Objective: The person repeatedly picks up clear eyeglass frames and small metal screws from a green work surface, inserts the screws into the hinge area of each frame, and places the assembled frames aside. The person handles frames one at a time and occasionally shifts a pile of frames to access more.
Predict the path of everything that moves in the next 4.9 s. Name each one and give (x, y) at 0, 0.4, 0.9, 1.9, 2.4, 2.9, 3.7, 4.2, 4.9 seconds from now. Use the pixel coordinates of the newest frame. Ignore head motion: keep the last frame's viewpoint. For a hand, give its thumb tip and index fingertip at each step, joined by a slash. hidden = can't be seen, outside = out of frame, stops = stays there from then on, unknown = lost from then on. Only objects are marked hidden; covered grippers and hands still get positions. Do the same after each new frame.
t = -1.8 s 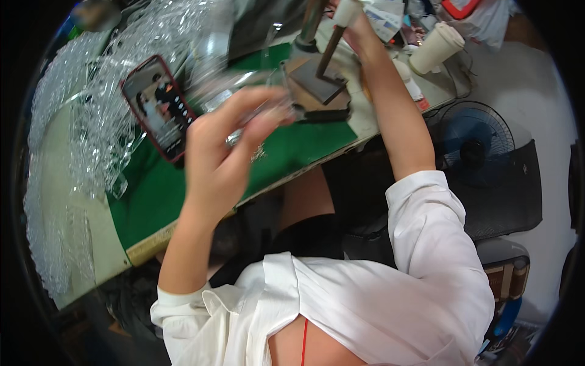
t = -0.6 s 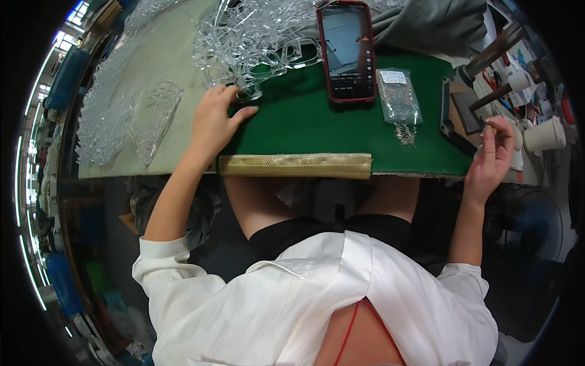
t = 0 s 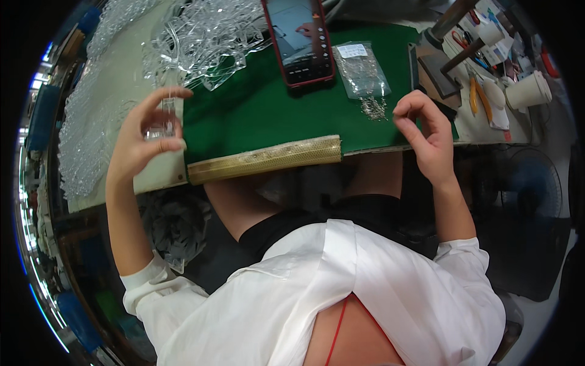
clear eyeglass frame: (161, 121) (122, 140) (164, 203) (341, 185) (331, 40) outside (426, 146) stops
left hand: (185, 145)/(184, 98) (126, 161)/(128, 117) (170, 222)/(159, 190) (431, 245)/(455, 186) (355, 43)/(356, 2) outside (438, 160)/(440, 89) (441, 161)/(440, 93) (445, 165)/(439, 92)
right hand: (401, 120)/(400, 114) (403, 111)/(400, 107) (392, 118)/(392, 112) (397, 101)/(398, 101) (424, 97)/(421, 101) (423, 95)/(422, 99) (451, 132)/(458, 123) (455, 133)/(456, 123) (455, 135)/(458, 124)

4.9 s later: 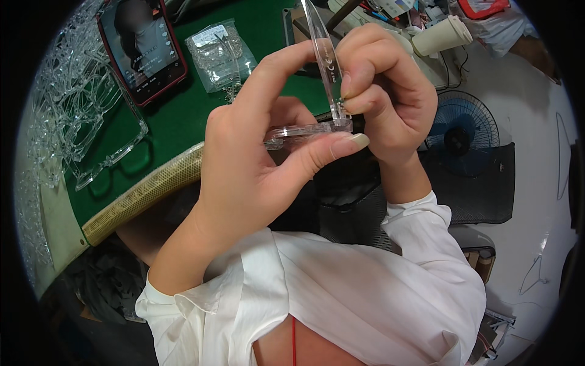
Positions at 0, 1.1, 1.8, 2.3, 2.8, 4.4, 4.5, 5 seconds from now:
clear eyeglass frame: (306, 128) (308, 98) outside outside hidden hidden hidden hidden
clear eyeglass frame: hidden hidden hidden hidden hidden (127, 226) (133, 259) (137, 207)
left hand: (339, 143)/(310, 48) (327, 108)/(308, 23) (374, 9)/(373, 4) (374, 0)/outside outside (91, 310)/(68, 95) (75, 315)/(72, 98) (96, 237)/(118, 72)
right hand: (341, 100)/(344, 83) (346, 62)/(327, 63) outside unknown

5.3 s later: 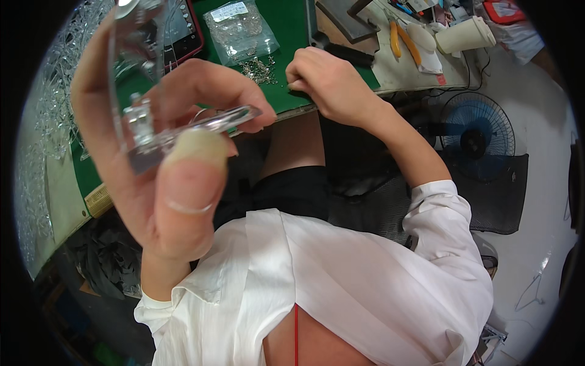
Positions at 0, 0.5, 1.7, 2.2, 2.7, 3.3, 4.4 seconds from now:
clear eyeglass frame: (178, 133) (205, 108) (308, 113) (323, 114) (323, 112) (322, 107) (310, 94)
left hand: (162, 153)/(160, 3) (227, 119)/(184, 4) (345, 121)/(302, 31) (339, 118)/(311, 28) (341, 118)/(313, 32) (353, 116)/(315, 30) (331, 104)/(319, 31)
right hand: (293, 84)/(299, 78) (293, 87)/(301, 82) (352, 62)/(351, 56) (327, 88)/(346, 68) (334, 73)/(346, 63) (337, 76)/(346, 66) (367, 177)/(325, 44)

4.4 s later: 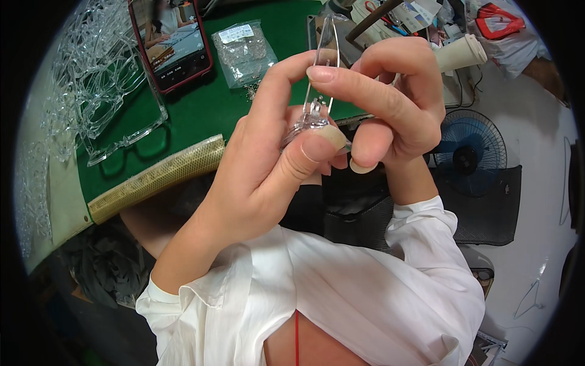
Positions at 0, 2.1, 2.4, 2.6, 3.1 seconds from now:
clear eyeglass frame: (311, 121) outside (362, 14) (81, 292) (46, 231)
left hand: (330, 132)/(319, 61) (399, 22)/(384, 22) (362, 50)/(362, 41) (74, 298)/(85, 280) (42, 250)/(46, 234)

